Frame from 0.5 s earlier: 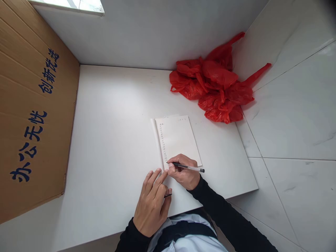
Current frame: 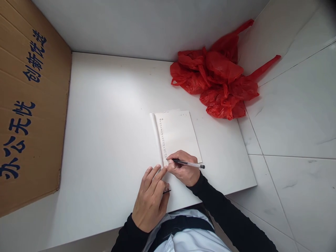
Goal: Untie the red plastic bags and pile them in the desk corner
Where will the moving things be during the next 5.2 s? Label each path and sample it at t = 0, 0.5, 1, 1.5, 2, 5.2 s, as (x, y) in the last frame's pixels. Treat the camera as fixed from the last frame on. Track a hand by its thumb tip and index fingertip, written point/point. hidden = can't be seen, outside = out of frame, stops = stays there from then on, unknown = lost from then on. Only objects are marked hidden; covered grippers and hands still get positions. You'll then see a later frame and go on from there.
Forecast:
black and clear pen: (186, 164) (187, 164) (188, 162) (188, 162) (197, 167) hidden
black pen cap: (167, 191) (167, 191) (167, 190) (166, 190) (159, 189) hidden
left hand: (162, 188)/(167, 192) (161, 188)/(167, 193) (161, 187)/(168, 192) (161, 187)/(167, 192) (158, 192)/(163, 190) outside
right hand: (172, 161)/(167, 161) (173, 162)/(168, 162) (174, 161)/(169, 161) (174, 161)/(170, 162) (180, 168)/(178, 166) unknown

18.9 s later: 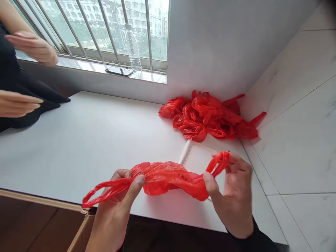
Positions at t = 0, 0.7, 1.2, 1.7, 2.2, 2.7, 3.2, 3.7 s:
red plastic bag: (165, 178) (153, 178) (118, 199) (120, 201) (129, 194) (130, 191) (131, 185) (137, 197)
right hand: (205, 174)/(213, 158) (185, 142)/(180, 140) (145, 190)/(138, 192) (146, 194)/(138, 189) (151, 181)/(145, 180) (159, 180)/(153, 161) (162, 145)/(159, 150) (132, 155)/(126, 146)

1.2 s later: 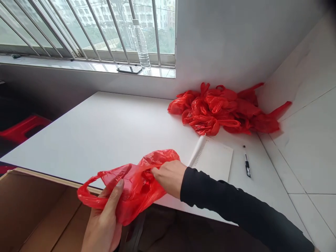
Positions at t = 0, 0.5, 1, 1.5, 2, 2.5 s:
red plastic bag: (136, 185) (138, 187) (145, 182) (146, 179) (150, 173) (155, 183)
left hand: (127, 181)/(125, 168) (119, 181)/(120, 170) (124, 176)/(127, 163) (130, 184)/(129, 163) (112, 152)/(121, 167) (154, 152)/(152, 174)
right hand: (160, 179)/(153, 180) (160, 183)/(153, 178) (164, 171)/(158, 170) (172, 171)/(166, 153) (177, 135)/(174, 140) (149, 145)/(142, 137)

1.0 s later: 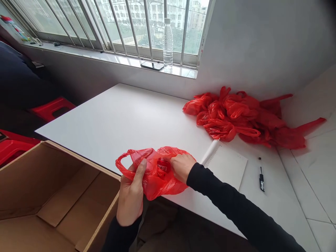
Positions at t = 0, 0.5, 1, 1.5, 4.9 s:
red plastic bag: (159, 172) (148, 166) hidden hidden hidden
red plastic bag: (220, 129) (220, 129) (220, 129) (220, 129) (218, 119)
left hand: (145, 160)/(146, 150) (153, 169)/(151, 150) (144, 135)/(149, 151) (181, 142)/(177, 162) unknown
right hand: (176, 166)/(169, 164) (188, 165)/(183, 147) (209, 129)/(207, 133) (181, 134)/(174, 125) (230, 115)/(229, 114)

